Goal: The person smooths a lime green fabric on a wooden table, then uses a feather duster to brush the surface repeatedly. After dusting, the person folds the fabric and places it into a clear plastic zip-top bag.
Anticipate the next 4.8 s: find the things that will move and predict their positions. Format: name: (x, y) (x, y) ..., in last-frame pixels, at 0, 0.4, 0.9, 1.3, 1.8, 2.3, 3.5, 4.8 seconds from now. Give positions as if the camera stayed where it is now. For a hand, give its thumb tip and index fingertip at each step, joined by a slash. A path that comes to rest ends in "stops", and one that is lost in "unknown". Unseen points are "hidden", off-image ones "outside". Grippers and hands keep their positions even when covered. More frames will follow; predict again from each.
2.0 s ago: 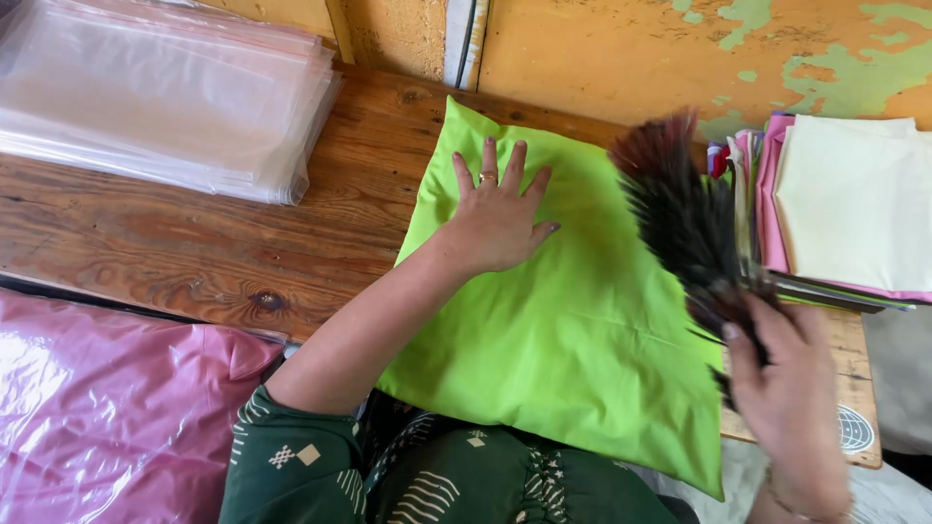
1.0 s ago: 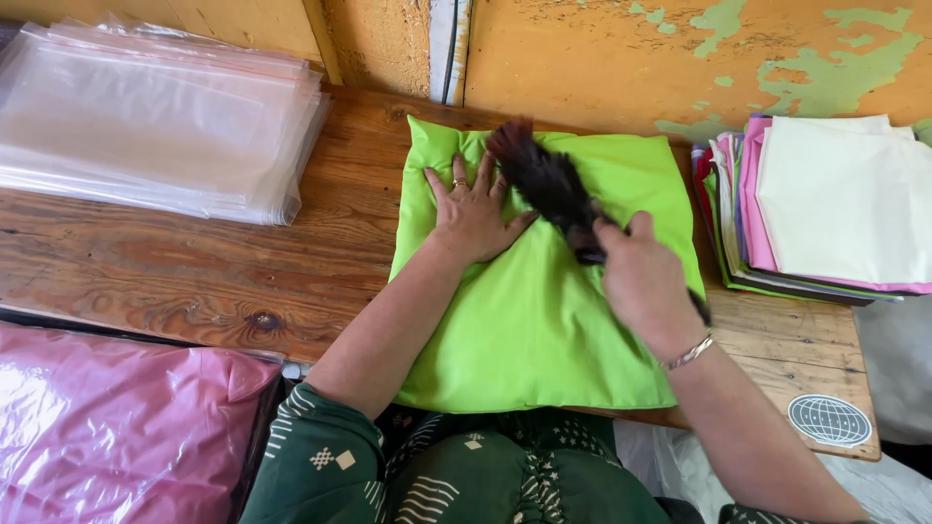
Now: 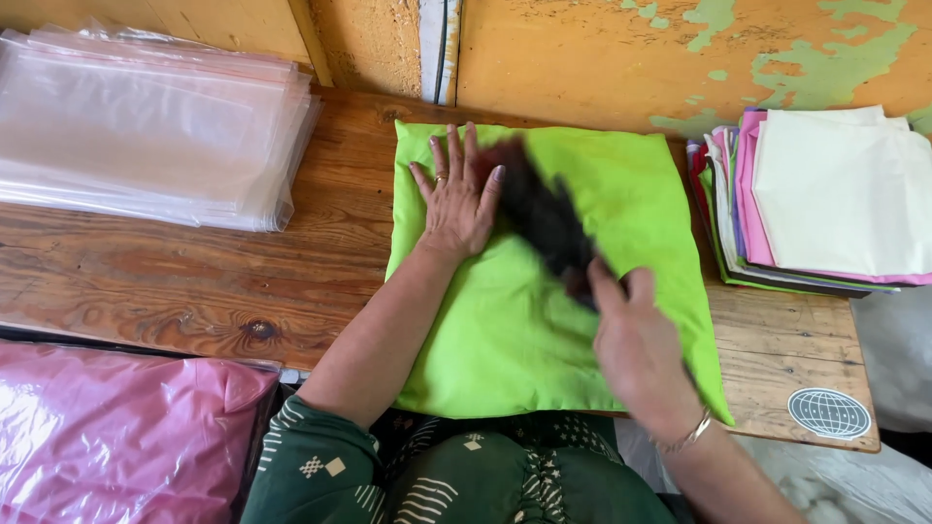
lime green cushion: (548, 269) (547, 271) (538, 262) (507, 265) (508, 264) (524, 259) (548, 265) (556, 269)
dark feather duster: (565, 250) (714, 275) (715, 267) (695, 237) (711, 259) stops
left hand: (503, 169)/(471, 126) (513, 185)/(483, 131) (544, 272)/(535, 185) (553, 261)/(530, 202) (553, 270)/(538, 213) (529, 239)/(498, 180) (524, 207)/(502, 173) (535, 247)/(527, 213)
right hand: (607, 311)/(590, 265) (736, 325)/(736, 293) (740, 321)/(737, 289) (694, 283)/(695, 259) (556, 348)/(574, 283) (629, 306)/(622, 278) (538, 248)/(528, 238) (557, 268)/(557, 252)

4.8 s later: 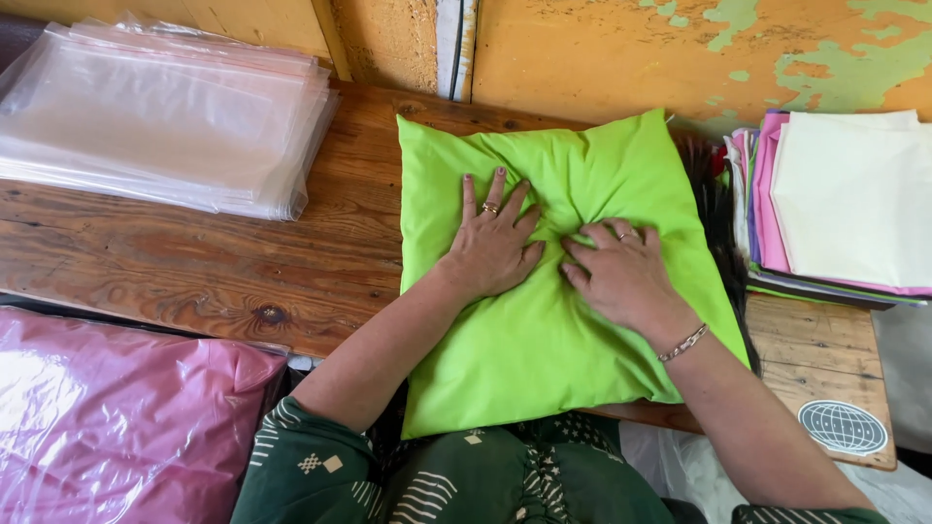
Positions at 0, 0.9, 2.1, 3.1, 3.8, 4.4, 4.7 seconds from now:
lime green cushion: (565, 269) (542, 256) (519, 240) (538, 284) (534, 291) (529, 280) (510, 254)
dark feather duster: (725, 255) (725, 255) (677, 190) (585, 216) (583, 166) (685, 220) (616, 275)
left hand: (544, 246)/(538, 211) (582, 287)/(559, 223) (537, 279)/(474, 197) (570, 333)/(554, 256) (571, 323)/(539, 238) (574, 314)/(541, 235) (556, 281)/(500, 215)
right hand: (566, 268)/(567, 252) (640, 241)/(651, 205) (697, 216)/(710, 210) (629, 230)/(616, 217) (618, 180)/(611, 165) (713, 264)/(717, 268) (665, 309)/(657, 297)

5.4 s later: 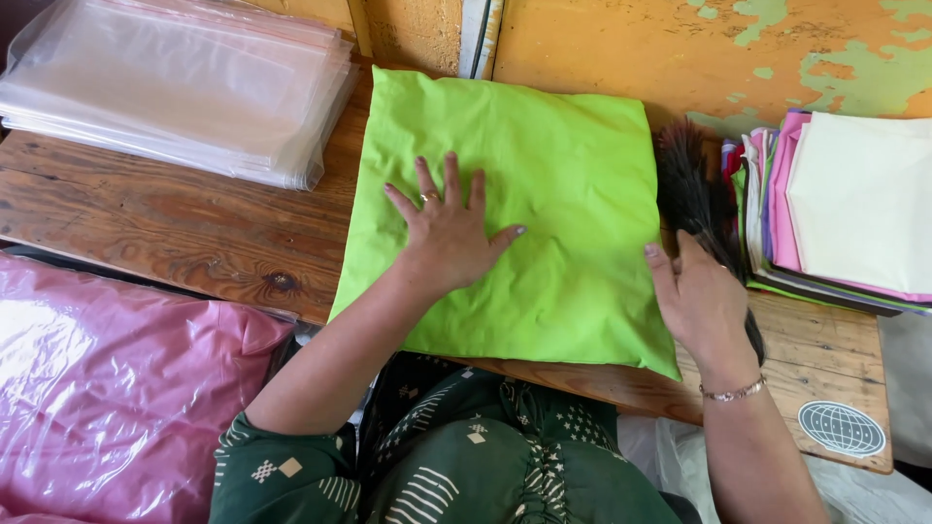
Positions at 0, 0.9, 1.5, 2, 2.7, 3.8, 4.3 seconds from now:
lime green cushion: (507, 227) (592, 271) (591, 264) (595, 255) (592, 256) (616, 231) (596, 229)
dark feather duster: (705, 226) (734, 295) (754, 342) stops
left hand: (519, 225)/(477, 173) (614, 231)/(590, 176) (529, 170)/(513, 139) (620, 207)/(608, 177) (585, 287)/(586, 236) (565, 210)/(545, 154) (554, 263)/(541, 210)
right hand: (647, 252)/(680, 237) (640, 288)/(647, 245) (593, 230)/(609, 188) (593, 233)/(608, 190) (593, 236)/(610, 193) (639, 216)/(678, 168) (686, 257)/(729, 219)

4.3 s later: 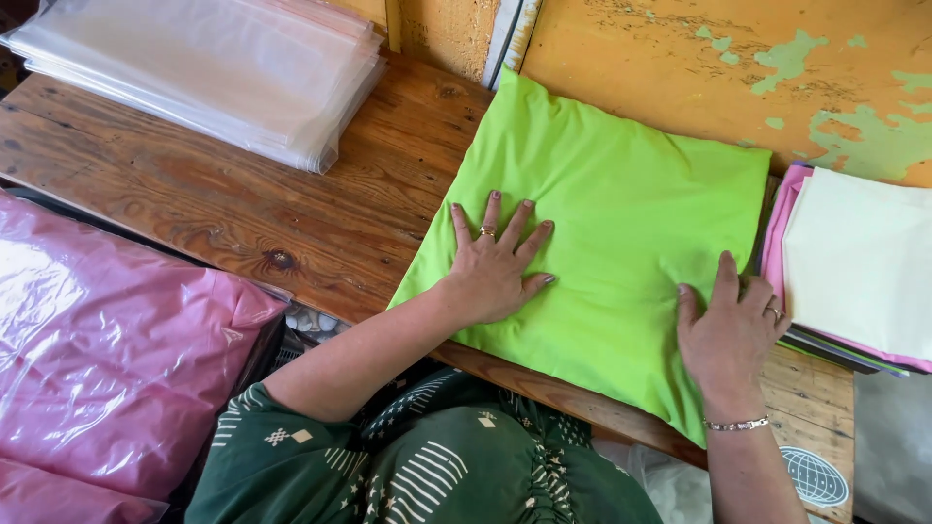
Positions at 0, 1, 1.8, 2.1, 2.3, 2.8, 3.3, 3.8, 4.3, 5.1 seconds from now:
lime green cushion: (600, 247) (575, 274) (570, 271) (577, 272) (580, 265) (578, 256) stops
clear plastic zip-top bag: hidden hidden hidden hidden hidden hidden hidden (199, 34) (188, 28) (205, 69)
left hand: (556, 275)/(550, 222) (587, 278)/(571, 238) (559, 166)/(540, 128) (595, 171)/(591, 137) (572, 169)/(570, 134) (461, 111)/(442, 97) (323, 115)/(290, 96) (319, 117)/(310, 121) (324, 77)/(314, 86) (376, 82)/(355, 68)
right hand: (684, 286)/(731, 255) (636, 364)/(634, 328) (649, 252)/(686, 228) (590, 204)/(604, 169) (596, 200)/(619, 173) (608, 198)/(642, 162) (452, 166)/(458, 137) (350, 99)/(351, 81) (287, 7)/(309, 43) (420, 148)/(419, 148)

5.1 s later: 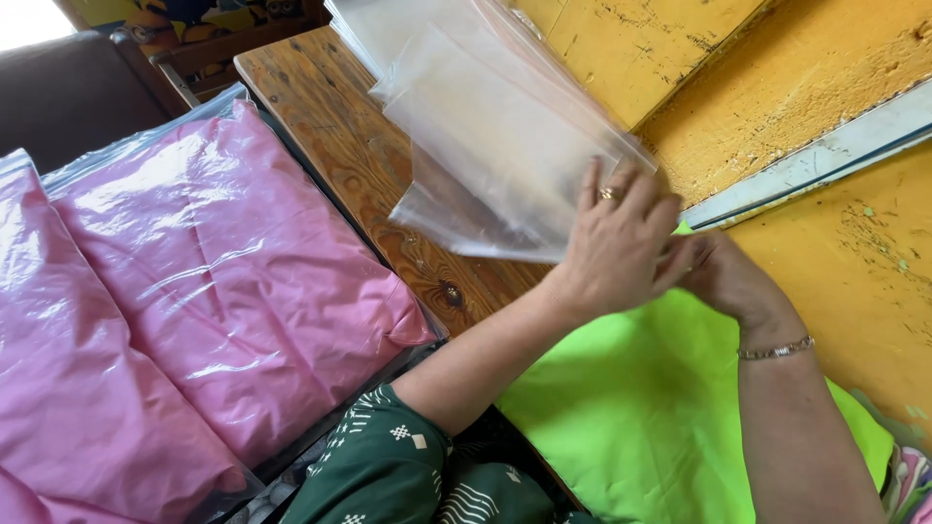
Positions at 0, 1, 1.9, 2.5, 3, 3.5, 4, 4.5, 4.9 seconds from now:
clear plastic zip-top bag: (517, 131) (553, 144) (749, 314) (781, 408) (839, 414) (745, 428) (737, 419) (717, 410) (739, 432)
clear plastic zip-top bag: (473, 211) (487, 239) (474, 255) stops
clear plastic zip-top bag: hidden hidden (630, 155) (703, 211) (720, 279) (747, 294) (699, 278) (600, 224) (566, 243)
left hand: (700, 243)/(672, 213) (613, 288)/(597, 282) (691, 308)/(664, 220) (710, 314)/(716, 259) (709, 322)/(725, 318) (713, 269)/(641, 233) (666, 271)/(663, 285) (593, 225)/(623, 189) (768, 428)/(734, 363)
right hand: (646, 281)/(648, 283) (672, 206)/(674, 182) (805, 404)/(813, 391) (905, 517)/outside outside outside outside outside outside/(870, 514)

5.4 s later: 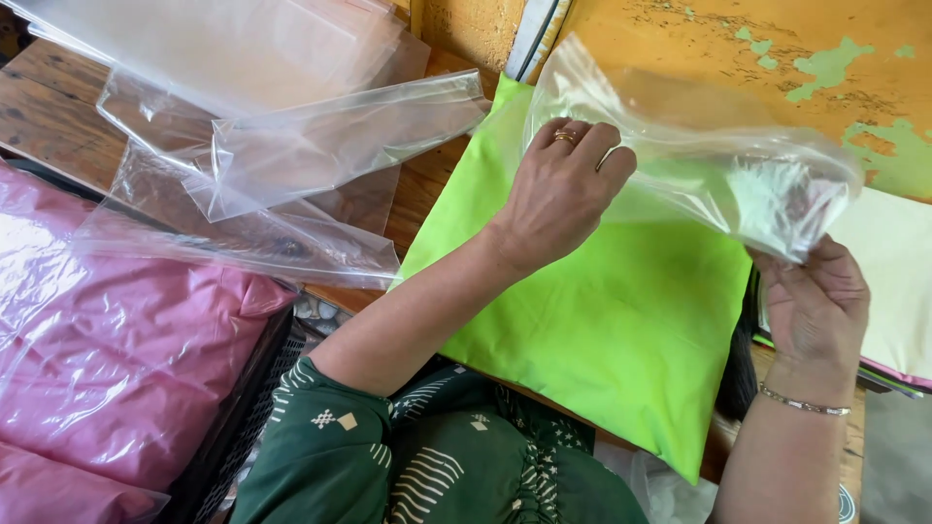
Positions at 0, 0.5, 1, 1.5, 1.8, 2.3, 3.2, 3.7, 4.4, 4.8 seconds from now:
lime green cushion: (582, 269) (582, 269) (582, 269) (582, 269) (582, 269) (572, 262) (568, 270) (581, 294) (686, 297) (838, 327)
clear plastic zip-top bag: (684, 153) (620, 189) (607, 186) (591, 206) (576, 205) (531, 167) (529, 173) (487, 159) (504, 124) (537, 149)
left hand: (588, 157)/(611, 163) (594, 382)/(633, 310) (617, 266)/(608, 263) (684, 328)/(659, 292) (646, 285)/(636, 263) (558, 180)/(592, 143) (589, 248)/(580, 218) (547, 218)/(537, 152) (532, 155)/(537, 92) (597, 243)/(615, 223)
right hand: (785, 270)/(808, 243) (812, 242)/(817, 220) (760, 271)/(774, 228) (697, 267)/(704, 243) (663, 248)/(665, 250) (700, 263)/(756, 261) (653, 196)/(674, 164) (594, 309)/(626, 299) (715, 323)/(735, 294) (887, 377)/(904, 364)

